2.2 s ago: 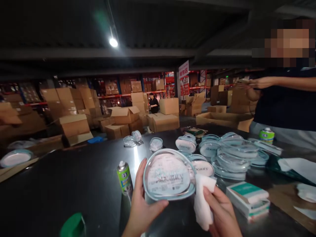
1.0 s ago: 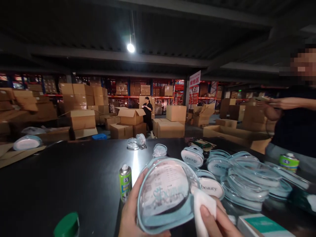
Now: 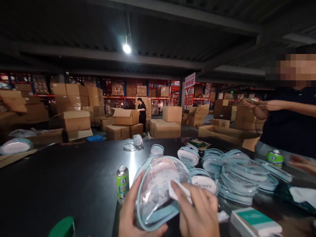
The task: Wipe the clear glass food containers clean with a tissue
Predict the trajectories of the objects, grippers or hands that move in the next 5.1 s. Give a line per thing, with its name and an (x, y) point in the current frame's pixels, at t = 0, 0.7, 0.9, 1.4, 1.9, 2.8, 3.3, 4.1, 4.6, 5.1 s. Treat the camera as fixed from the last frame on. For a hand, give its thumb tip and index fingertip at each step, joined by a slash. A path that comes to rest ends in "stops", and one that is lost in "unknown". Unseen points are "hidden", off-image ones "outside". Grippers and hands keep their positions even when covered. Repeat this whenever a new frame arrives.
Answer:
clear oval pouch with light blue trim: (161, 192) (161, 189) (165, 188) (162, 190) (163, 190) (162, 190) (160, 182) (170, 189) (182, 202) outside
white tissue: (177, 190) (185, 185) (158, 204) (169, 194) (172, 192) (165, 198) (211, 193) (218, 215) (225, 231) outside
left hand: (165, 218)/(138, 176) (164, 213)/(141, 177) (165, 214)/(143, 178) (166, 216)/(143, 177) (164, 214)/(143, 179) (162, 214)/(141, 179) (158, 208)/(135, 172) (161, 223)/(139, 172) outside/(156, 179) outside/(140, 211)
right hand: (181, 199)/(167, 184) (184, 195)/(171, 184) (171, 204)/(162, 191) (181, 199)/(169, 184) (181, 200)/(170, 185) (179, 203)/(168, 186) (214, 206)/(199, 190) (215, 205)/(211, 197) (221, 218)/(221, 211) outside

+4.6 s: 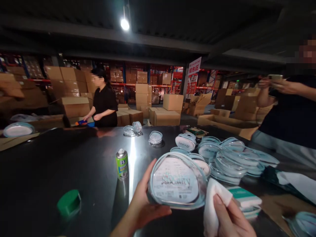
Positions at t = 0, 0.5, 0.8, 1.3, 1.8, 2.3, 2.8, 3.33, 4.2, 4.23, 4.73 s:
clear oval pouch with light blue trim: (177, 180) (165, 216) (157, 218) stops
white tissue: (214, 204) outside (208, 226) (175, 199) (142, 169) (146, 172) (149, 171) (145, 169) (151, 164) (155, 164) (189, 199)
green spray can: (122, 165) (122, 165) (122, 165) (120, 166) (116, 175) (121, 178) (126, 181) (127, 182) (123, 185) (121, 184) (116, 167)
left hand: (171, 211)/(153, 161) (144, 220)/(139, 187) (122, 164)/(108, 152) (129, 162)/(122, 146) (128, 176)/(134, 160) (134, 179)/(140, 163) (135, 182)/(141, 156) (127, 188)/(132, 150) (122, 187)/(127, 149) (121, 185)/(125, 148) (122, 167)/(101, 149)
right hand: (212, 194)/(213, 189) (207, 225)/(208, 221) (203, 211)/(206, 207) (169, 185)/(173, 183) (139, 159)/(138, 161) (141, 161)/(140, 162) (146, 161)/(144, 162) (142, 157)/(141, 159) (150, 155)/(151, 155) (154, 154)/(154, 155) (188, 195)/(184, 192)

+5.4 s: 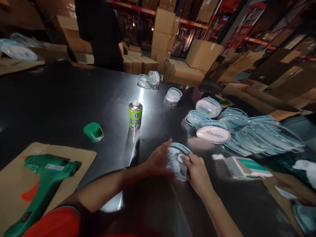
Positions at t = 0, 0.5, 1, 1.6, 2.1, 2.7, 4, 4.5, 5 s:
clear oval pouch with light blue trim: (178, 161) (179, 161) (179, 162) (180, 163) (178, 163) (178, 163) hidden (227, 154) (229, 163)
white tissue: (183, 159) (191, 162) (186, 168) (190, 169) (183, 166) (183, 166) (235, 189) (220, 177) (202, 163)
right hand: (191, 169)/(180, 159) (196, 172)/(184, 162) (196, 175)/(182, 164) (195, 176)/(181, 165) (195, 172)/(184, 166) (193, 173)/(181, 166) (238, 187)/(230, 178) unknown

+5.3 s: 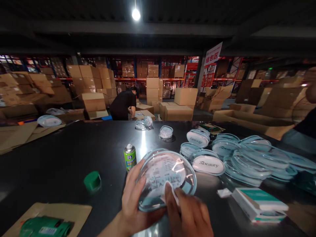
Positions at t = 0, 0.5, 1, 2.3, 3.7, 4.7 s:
clear oval pouch with light blue trim: (166, 179) (158, 179) (155, 178) (152, 181) stops
white tissue: (169, 193) (165, 181) (162, 189) (157, 193) (158, 188) (159, 183)
left hand: (163, 201)/(143, 177) (159, 202)/(143, 182) (133, 195)/(140, 185) (128, 193)/(134, 185) (130, 194)/(130, 190) (128, 194)/(129, 191)
right hand: (173, 199)/(167, 183) (170, 197)/(163, 180) (166, 193)/(159, 178) (161, 194)/(156, 182) stops

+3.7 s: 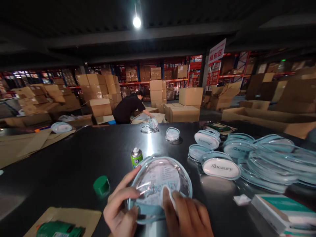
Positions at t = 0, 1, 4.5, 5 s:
clear oval pouch with light blue trim: (160, 187) (161, 188) (169, 194) (167, 193)
white tissue: (168, 196) (168, 191) (215, 199) (222, 209)
left hand: (138, 203)/(138, 198) (137, 203)/(137, 200) (135, 186)/(142, 169) (135, 182)/(141, 167)
right hand: (172, 203)/(164, 190) (171, 205)/(164, 189) (214, 187)/(206, 180) (222, 191)/(214, 184)

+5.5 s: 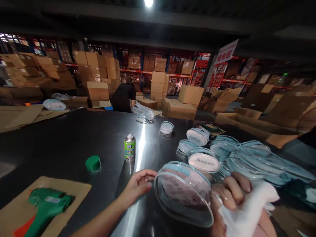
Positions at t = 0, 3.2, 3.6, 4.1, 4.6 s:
clear oval pouch with light blue trim: (184, 194) (222, 221) (216, 196) (210, 187) (172, 183)
white tissue: hidden hidden outside (306, 229) (267, 204)
left hand: (154, 181)/(158, 176) (185, 181)/(175, 190) (182, 180)/(181, 187) (184, 174)/(191, 174) (174, 157)/(169, 163)

